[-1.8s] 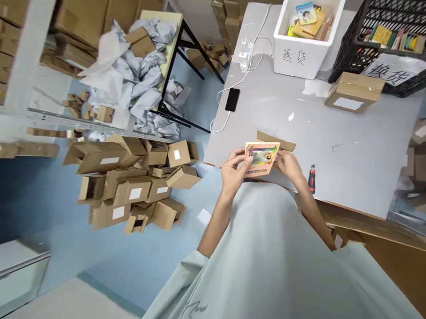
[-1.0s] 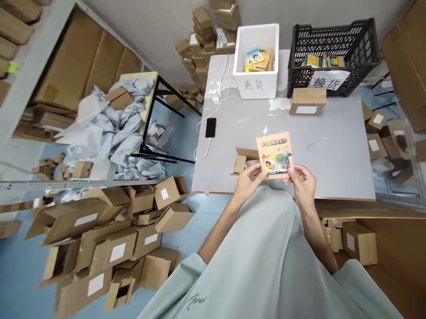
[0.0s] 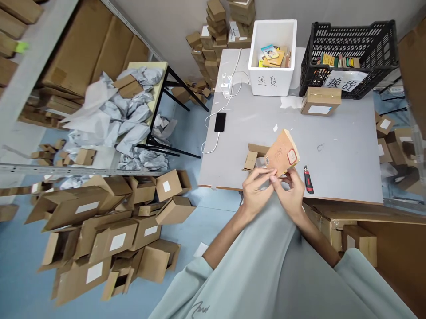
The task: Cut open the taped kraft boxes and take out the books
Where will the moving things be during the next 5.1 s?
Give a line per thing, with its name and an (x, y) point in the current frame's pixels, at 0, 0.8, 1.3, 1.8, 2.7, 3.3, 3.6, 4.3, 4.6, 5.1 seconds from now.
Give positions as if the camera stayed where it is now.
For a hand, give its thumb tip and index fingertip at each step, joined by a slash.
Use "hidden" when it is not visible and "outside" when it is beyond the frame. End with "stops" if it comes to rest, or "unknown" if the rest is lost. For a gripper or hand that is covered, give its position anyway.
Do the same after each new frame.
small peach-colored book: (282, 154) (282, 161) (278, 158) (278, 162) (274, 157) (271, 157) (278, 156) (278, 162) (276, 157) (276, 162)
left hand: (278, 179)/(278, 172) (272, 168)/(271, 171) (282, 178)/(281, 173) (271, 168)/(269, 170) (276, 168)/(272, 158) (270, 161)/(267, 166) (279, 170)/(279, 163) (270, 165)/(268, 165) (275, 167)/(274, 166) (266, 161)/(265, 158)
right hand: (274, 175)/(276, 169) (293, 164)/(289, 160) (280, 167)/(281, 169) (292, 165)/(288, 164) (284, 162)/(284, 162) (284, 163)/(283, 157) (276, 167)/(273, 161) (293, 162)/(287, 159) (281, 167)/(280, 161) (287, 167)/(282, 166)

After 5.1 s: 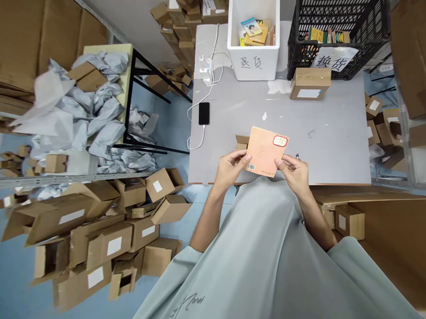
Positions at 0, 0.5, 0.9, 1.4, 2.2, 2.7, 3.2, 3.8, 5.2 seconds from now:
small peach-colored book: (267, 152) (271, 162) (267, 149) (271, 164) (257, 33) stops
opened small kraft box: (242, 144) (242, 144) (242, 144) (242, 144) (242, 144) (244, 148) (193, 169) (11, 304) hidden
left hand: (253, 154)/(252, 151) (253, 158)/(255, 156) (269, 167)/(270, 165) (263, 167)/(263, 165) (218, 56)/(217, 46) (231, 153)/(233, 158) (202, 175)/(210, 175) (111, 263)/(134, 247) (173, 171)/(178, 169)
right hand: (275, 160)/(271, 158) (281, 160)/(279, 153) (266, 164)/(263, 159) (274, 164)/(273, 159) (273, 73)/(275, 71) (275, 160)/(274, 161) (245, 166)/(246, 160) (152, 218)/(163, 201) (218, 167)/(220, 167)

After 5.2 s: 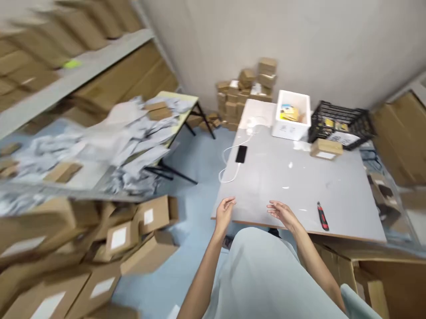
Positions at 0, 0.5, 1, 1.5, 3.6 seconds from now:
taped kraft box: (374, 295) (374, 295) (374, 295) (374, 295) outside
left hand: (235, 200)/(234, 199) (332, 201)/(323, 201) (345, 258)/(335, 250) (361, 290)/(353, 281) (411, 314)/(396, 288)
right hand: (272, 202)/(270, 202) (347, 205)/(343, 204) outside outside outside

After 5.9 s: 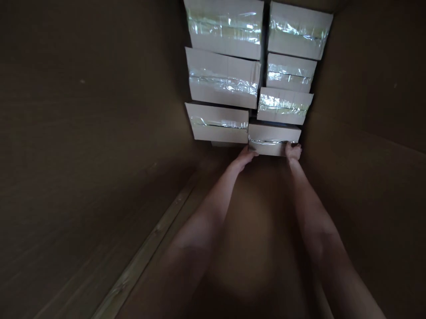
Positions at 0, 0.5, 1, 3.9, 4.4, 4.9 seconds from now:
taped kraft box: (274, 140) (283, 164) hidden outside stops
taped kraft box: (218, 123) (218, 123) hidden (243, 166) hidden hidden
left hand: (259, 154)/(256, 147) (260, 205)/(255, 199) unknown
right hand: (289, 143)/(295, 143) (318, 175)/(329, 169) unknown

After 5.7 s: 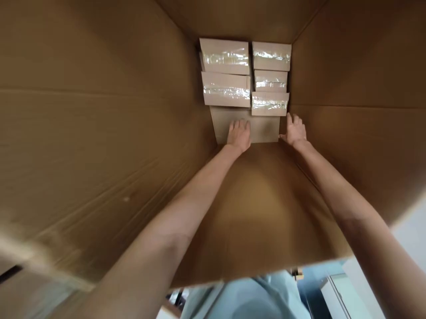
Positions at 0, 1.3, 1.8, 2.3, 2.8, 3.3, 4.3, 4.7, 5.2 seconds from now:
taped kraft box: (226, 90) (229, 107) (368, 261) hidden outside outside outside outside outside
right hand: (274, 133)/(287, 114) (241, 102)/(247, 98) outside/(387, 158) unknown

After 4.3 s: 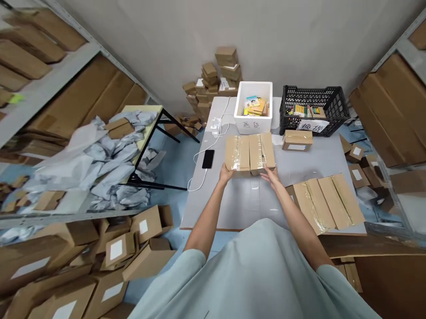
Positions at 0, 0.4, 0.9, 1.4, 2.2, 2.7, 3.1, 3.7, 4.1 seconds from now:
taped kraft box: (313, 206) (313, 206) (307, 203) (287, 157) (283, 154) stops
taped kraft box: (341, 200) (341, 200) (337, 197) (313, 158) (309, 153) (305, 157) stops
taped kraft box: (238, 154) (235, 145) stops
taped kraft box with white and blue label: (297, 140) (297, 140) (297, 140) (297, 140) (297, 140) (297, 140) (290, 134) (298, 126) (297, 122)
left hand: (236, 170)/(230, 163) (254, 182)/(251, 174) (310, 223)/(305, 216) unknown
right hand: (264, 165)/(269, 162) (296, 177)/(300, 171) (349, 208)/(353, 209) (321, 173)/(325, 172) (295, 164)/(312, 156) (301, 136)/(309, 132) (300, 134)/(306, 133) (319, 123)/(314, 124) (322, 134)/(321, 126)

